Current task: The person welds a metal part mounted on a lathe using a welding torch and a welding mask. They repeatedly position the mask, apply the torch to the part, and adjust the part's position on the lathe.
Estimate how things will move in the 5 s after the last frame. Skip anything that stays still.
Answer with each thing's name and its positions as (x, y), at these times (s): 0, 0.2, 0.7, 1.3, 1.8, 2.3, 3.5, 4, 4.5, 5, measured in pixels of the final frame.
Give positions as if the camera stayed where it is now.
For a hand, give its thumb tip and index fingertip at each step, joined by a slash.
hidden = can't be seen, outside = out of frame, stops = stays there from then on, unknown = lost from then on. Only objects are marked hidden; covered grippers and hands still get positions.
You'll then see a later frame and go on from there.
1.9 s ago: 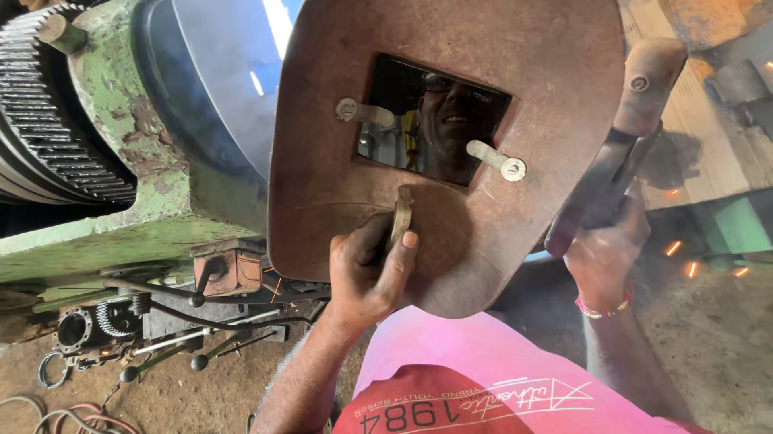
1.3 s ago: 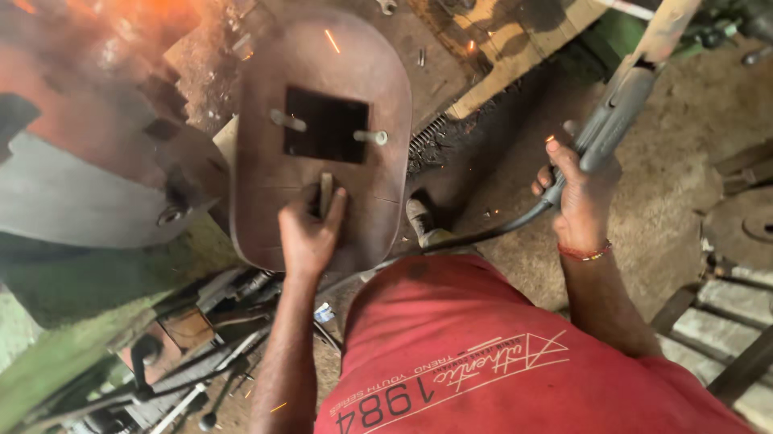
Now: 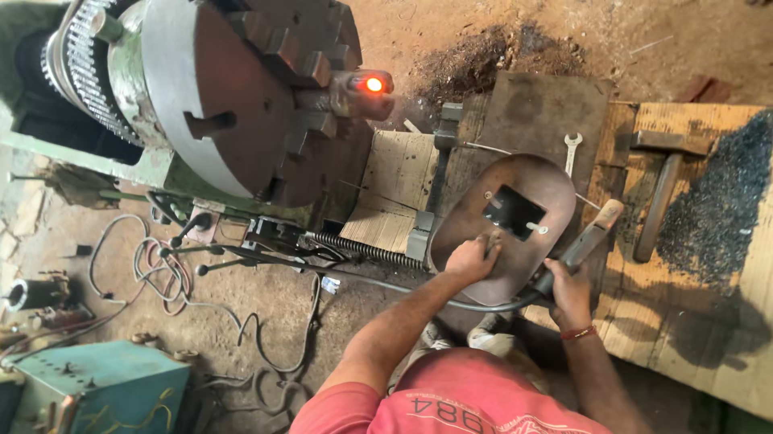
welding torch (electrode holder with rod): (582, 247) (584, 234) (591, 225) (579, 231) stops
large gray lathe chuck: (248, 96) (248, 96) (248, 96) (248, 90) (233, 68) (243, 57) (235, 80) (218, 83) (243, 71) (230, 76)
left hand: (503, 245)/(490, 237) (476, 249)/(467, 232) (222, 205)/(209, 193) (197, 157)/(193, 152) (159, 114)/(181, 139) outside/(165, 15) (161, 32)/(177, 30) (155, 65)/(158, 48) (156, 71)/(149, 63) (118, 75)/(107, 76)
right hand: (546, 254)/(557, 246) (543, 249)/(558, 248) (552, 241)/(581, 239) (534, 242)/(545, 240) (243, 231)/(218, 221) (188, 169)/(169, 152) (294, 266)/(282, 253) (323, 264)/(315, 252) (419, 275)/(416, 262) (439, 309)/(434, 298)

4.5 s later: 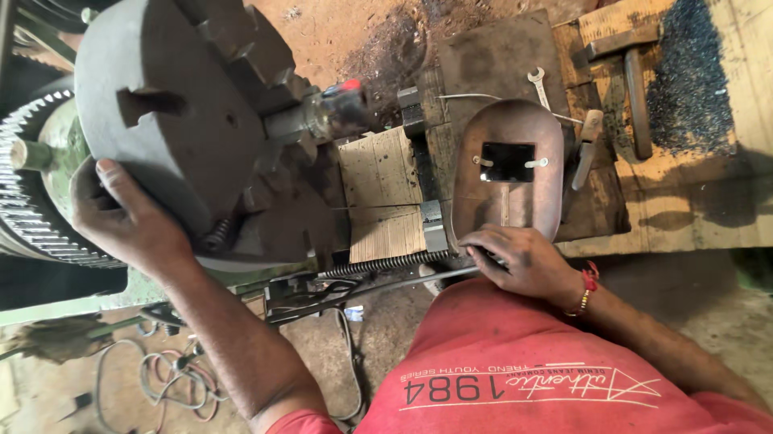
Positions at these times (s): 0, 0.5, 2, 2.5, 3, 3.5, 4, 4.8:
brown handheld welding mask: (508, 176) (508, 176) (508, 176) (508, 176) (508, 176) (508, 178) (497, 185) (430, 233)
welding torch (electrode holder with rod): (586, 151) (586, 151) (586, 151) (586, 151) (586, 151) (584, 161) (581, 161) (666, 157)
large gray lathe chuck: (199, 133) (180, 146) (255, 162) (207, 183) (183, 160) stops
left hand: (106, 171)/(92, 166) (62, 194)/(47, 201) (122, 172)/(83, 173) (146, 176)/(127, 184) (327, 220)/(290, 213) (508, 190)/(487, 193) (514, 183)/(500, 189) (423, 263)/(420, 255)
right hand: (473, 255)/(466, 244) (504, 279)/(494, 270) (496, 286)/(484, 279) (508, 268)/(495, 259) (606, 205)/(603, 198) (559, 198)/(562, 175) (545, 183)/(551, 180) (614, 183)/(614, 186)

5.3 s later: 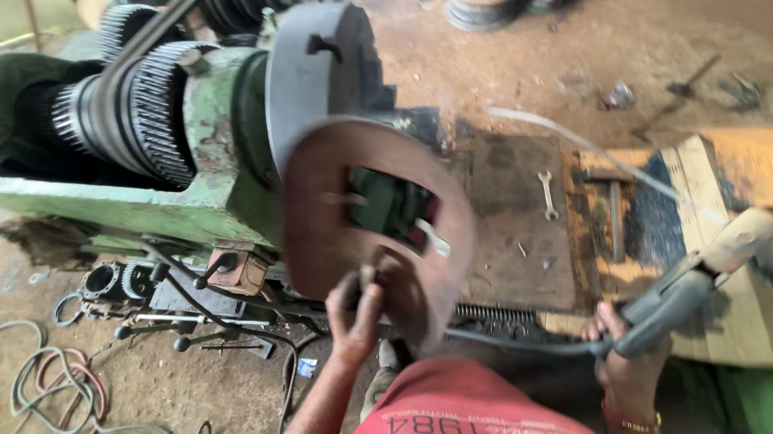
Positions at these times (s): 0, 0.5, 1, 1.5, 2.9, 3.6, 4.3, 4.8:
brown handheld welding mask: (379, 229) (190, 171) (242, 153) (213, 177) (188, 180) (256, 136) (441, 170) (437, 173)
welding torch (electrode holder with rod): (682, 292) (634, 306) (626, 267) (620, 236) (713, 287) (656, 254) (663, 238) (660, 238)
left hand: (375, 285)/(375, 282) (246, 244)/(264, 213) (278, 219)/(291, 213) (266, 220)/(259, 201) (242, 242)/(235, 228) (291, 218)/(309, 217) (400, 256)/(396, 255) (400, 256)/(397, 249)
right hand: (603, 304)/(614, 307) (562, 308)/(603, 312) (580, 268)/(619, 267) (582, 246)/(621, 243) (626, 288)/(680, 286) (592, 287)/(634, 283) (601, 278)/(637, 281) (594, 280)/(629, 280)

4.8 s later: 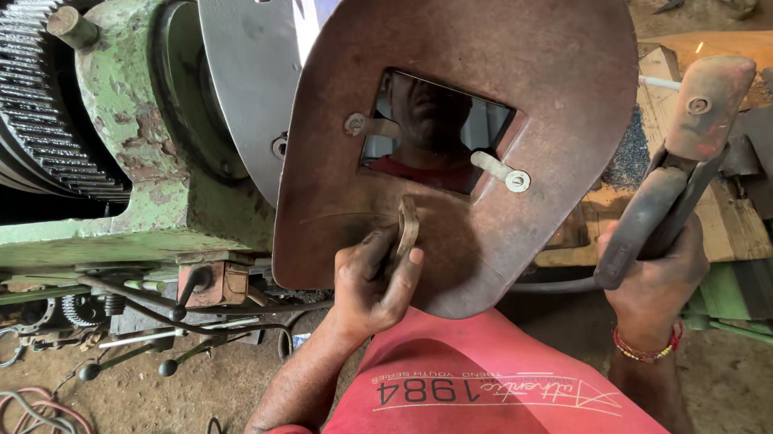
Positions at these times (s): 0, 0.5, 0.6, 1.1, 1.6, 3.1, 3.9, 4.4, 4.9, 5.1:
welding torch (electrode holder with rod): (670, 178) (670, 179) (670, 177) (674, 178) (672, 174) (670, 170) (669, 168) (665, 168) stops
right hand: (606, 231)/(641, 226) (605, 226)/(647, 209) (604, 223)/(640, 214) (612, 223)/(648, 223) (609, 224)/(644, 218) (609, 223)/(649, 210) (609, 219)/(644, 210) (605, 222)/(647, 211) (605, 221)/(643, 214) (604, 216)/(643, 215)

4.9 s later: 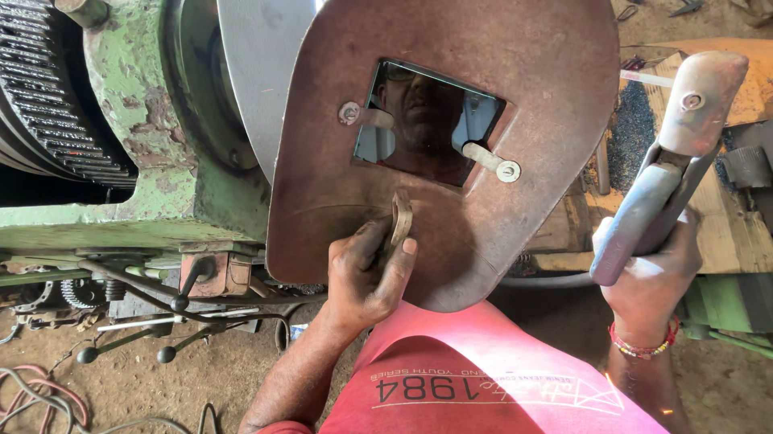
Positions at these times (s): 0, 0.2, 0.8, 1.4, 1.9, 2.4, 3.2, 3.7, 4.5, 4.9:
brown handheld welding mask: (437, 143) (437, 143) (368, 135) (193, 123) (448, 144) (464, 152) (459, 152) stops
welding torch (electrode holder with rod): (664, 172) (662, 170) (684, 191) (642, 183) (646, 169) (648, 174) (647, 171) stops
left hand: (409, 242)/(398, 247) (408, 241)/(398, 246) (369, 238)/(364, 248) (275, 235)/(289, 222) (400, 251)/(398, 224) (409, 260)/(403, 258) (410, 257)/(401, 256) (410, 256)/(406, 241) (411, 255)/(402, 251) (412, 255)/(406, 246)
right hand: (603, 224)/(640, 219) (602, 220)/(641, 220) (606, 222)/(653, 212) (584, 228)/(627, 215) (589, 222)/(629, 211) (590, 221)/(628, 211) (588, 216)/(628, 202) (589, 212)/(632, 203) (590, 215)/(623, 208) (589, 215)/(630, 204)

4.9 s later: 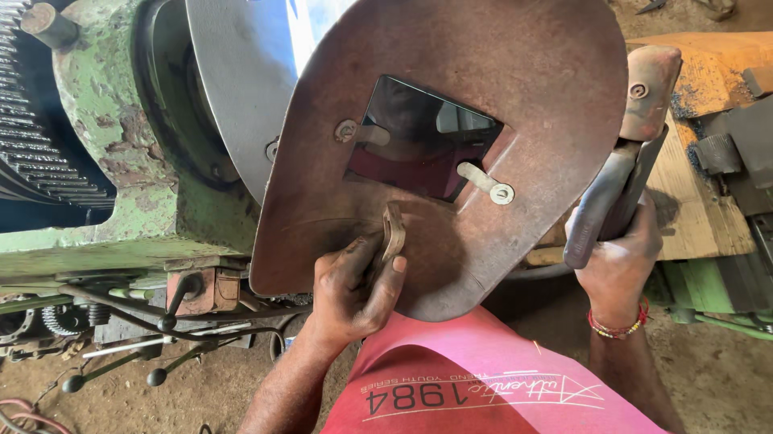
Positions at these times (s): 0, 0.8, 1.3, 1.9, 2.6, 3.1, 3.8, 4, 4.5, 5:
brown handheld welding mask: (435, 157) (435, 156) (437, 156) (439, 156) (438, 154) (437, 155) (249, 120) (249, 126) (261, 125) (266, 124)
left hand: (397, 260)/(390, 251) (398, 258)/(391, 250) (398, 261)/(390, 256) (401, 259)/(387, 263) (400, 257)/(394, 245) (401, 256)/(391, 253) (313, 231)/(323, 229) (303, 230)/(314, 223) (311, 227)/(325, 224) (315, 226)/(328, 226)

